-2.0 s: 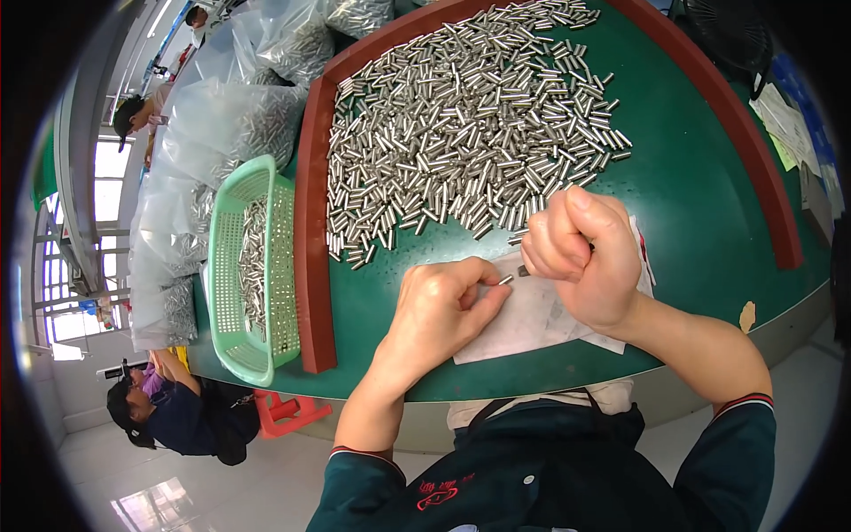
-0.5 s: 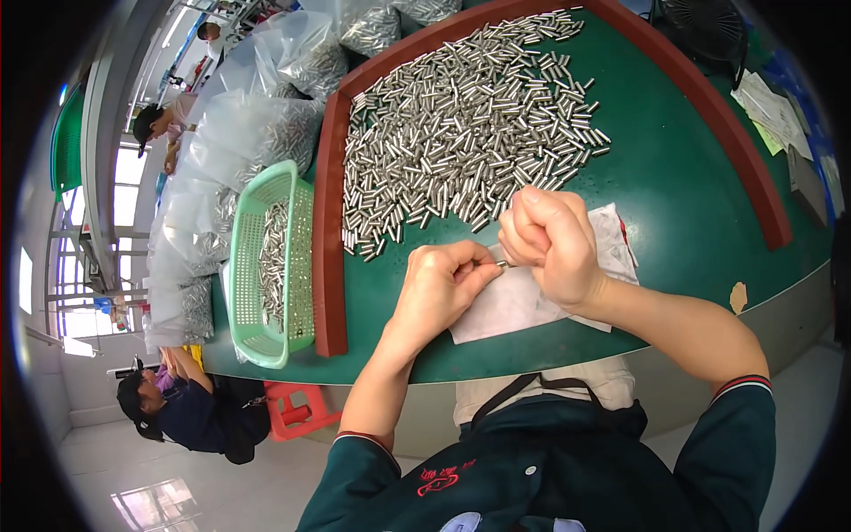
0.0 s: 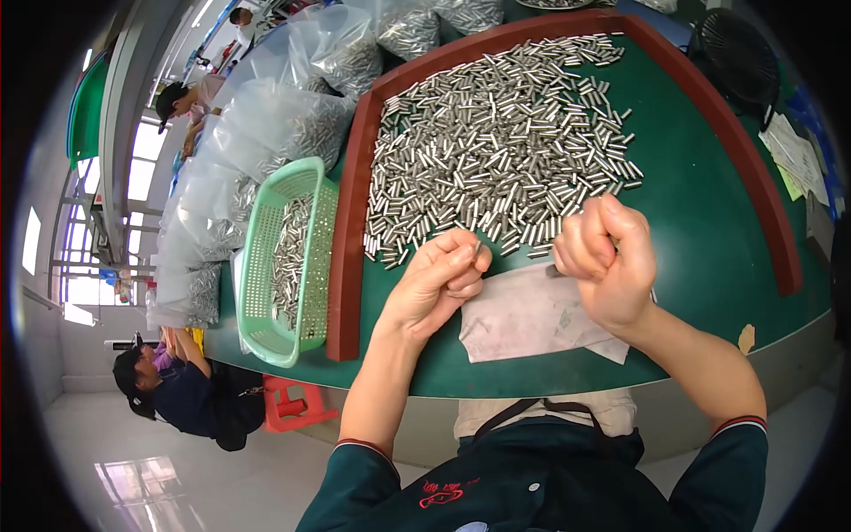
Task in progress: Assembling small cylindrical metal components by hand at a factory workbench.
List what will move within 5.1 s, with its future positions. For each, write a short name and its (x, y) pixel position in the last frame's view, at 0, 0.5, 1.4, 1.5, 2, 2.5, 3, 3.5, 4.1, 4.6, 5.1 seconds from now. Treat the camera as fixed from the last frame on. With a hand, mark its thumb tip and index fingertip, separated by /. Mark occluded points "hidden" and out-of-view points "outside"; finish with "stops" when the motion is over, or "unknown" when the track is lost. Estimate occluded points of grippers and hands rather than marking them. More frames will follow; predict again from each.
small metal hand tool: (553, 271) (552, 273) (560, 262) (558, 264) (541, 282) stops
small steel cylinder: (477, 249) (481, 250) (532, 279) (526, 290) (530, 290) (530, 290) (517, 280) hidden hidden hidden hidden
small steel cylinder: hidden hidden hidden hidden hidden hidden hidden hidden (515, 236) (526, 281) (529, 284)
handful of steel cylinders: hidden hidden hidden hidden hidden hidden (468, 290) (462, 264) hidden hidden hidden
left hand: (462, 245)/(468, 248) (468, 244)/(481, 241) (511, 285)/(510, 278) (509, 297)/(507, 289) (512, 298)/(510, 294) (514, 298)/(508, 296) (503, 283)/(498, 288) (446, 229)/(473, 243) (507, 245)/(498, 240) (514, 289)/(506, 283) (516, 291)/(511, 286)
right hand: (600, 200)/(608, 260) (602, 196)/(609, 259) (615, 186)/(619, 251) (605, 190)/(610, 251) (585, 209)/(592, 273) (584, 212)/(593, 275) (569, 226)/(584, 280) unknown

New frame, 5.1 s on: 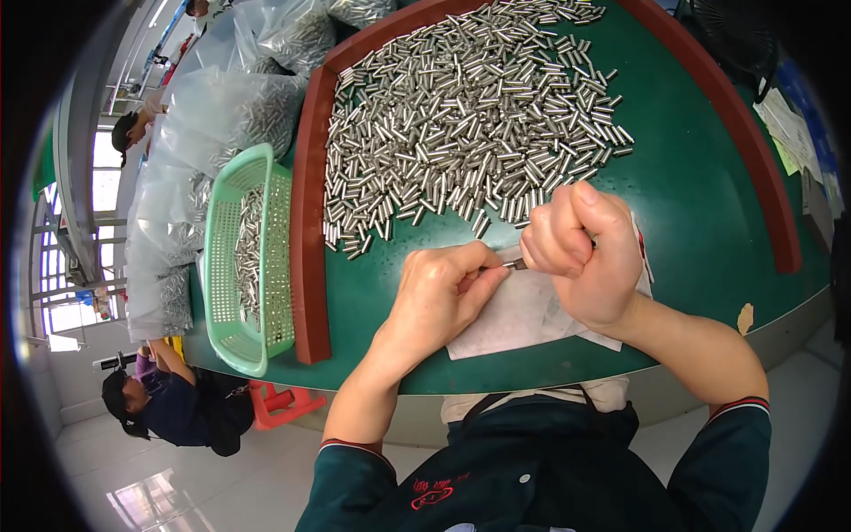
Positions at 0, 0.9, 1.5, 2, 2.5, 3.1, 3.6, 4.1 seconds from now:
small steel cylinder: (508, 265) (478, 240) hidden hidden hidden hidden hidden hidden
left hand: (493, 273)/(488, 268) (473, 252)/(468, 253) (427, 209)/(454, 218) (487, 235)/(479, 223) (482, 260)/(472, 260) (487, 280)/(487, 270) (484, 279)/(485, 276) (483, 281)/(482, 279)
right hand: (572, 182)/(586, 252) (551, 197)/(573, 257) (556, 183)/(573, 249) (550, 184)/(571, 248) unknown

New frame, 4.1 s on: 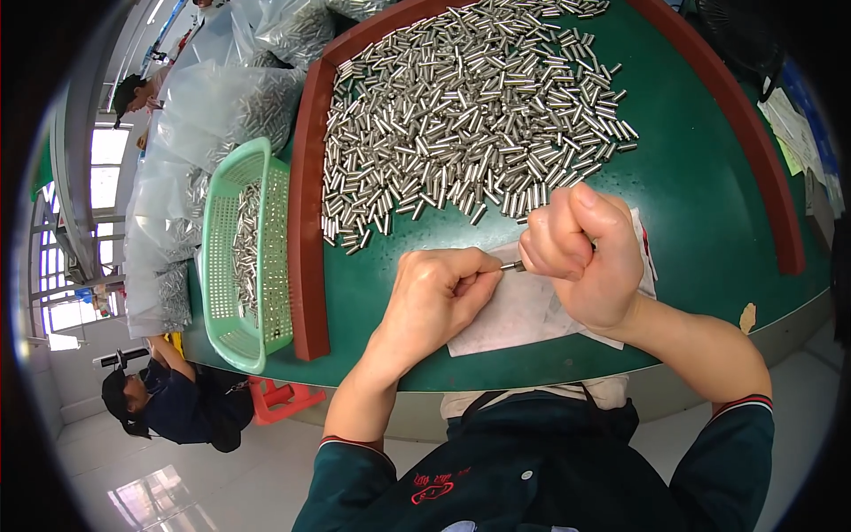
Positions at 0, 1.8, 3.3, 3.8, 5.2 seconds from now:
handful of steel cylinders: hidden (424, 253) hidden hidden (465, 268)
left hand: (485, 277)/(484, 275) (424, 210)/(440, 238) (493, 273)/(483, 270) stops

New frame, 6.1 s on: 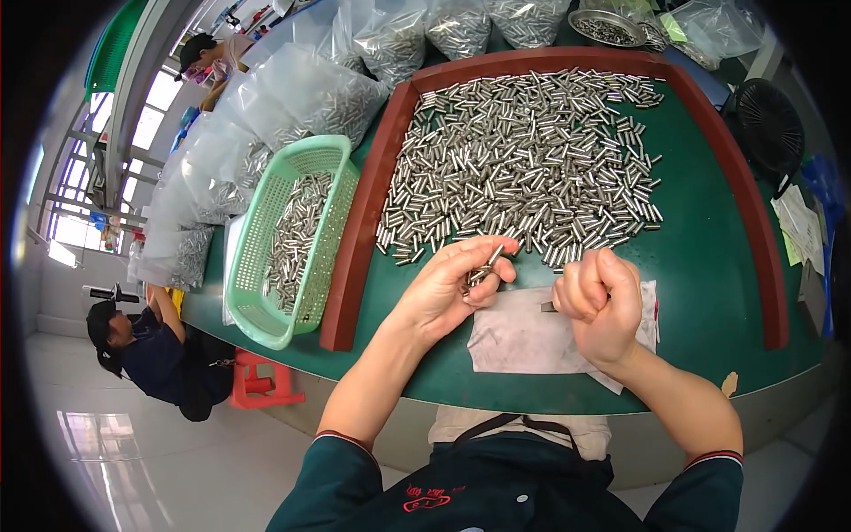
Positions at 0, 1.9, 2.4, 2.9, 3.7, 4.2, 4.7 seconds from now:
small steel cylinder: hidden hidden (536, 265) (542, 300) (541, 299) (507, 242) hidden
left hand: (486, 247)/(509, 248) (511, 244)/(508, 231) (521, 272)/(517, 267) (522, 306)/(518, 302) (523, 302)/(519, 298) (494, 239)/(510, 234) (479, 229)/(490, 242)

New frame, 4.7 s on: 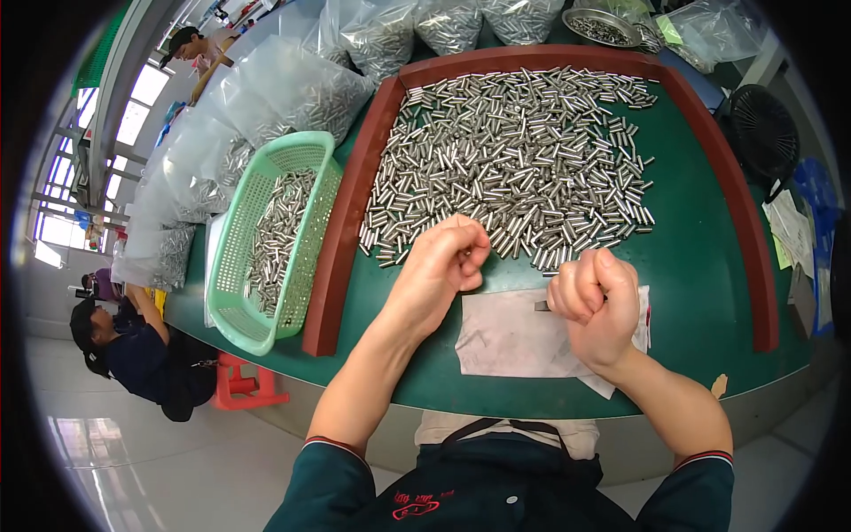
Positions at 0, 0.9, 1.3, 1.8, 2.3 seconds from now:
left hand: (467, 231)/(479, 244) (507, 304)/(505, 298) stops

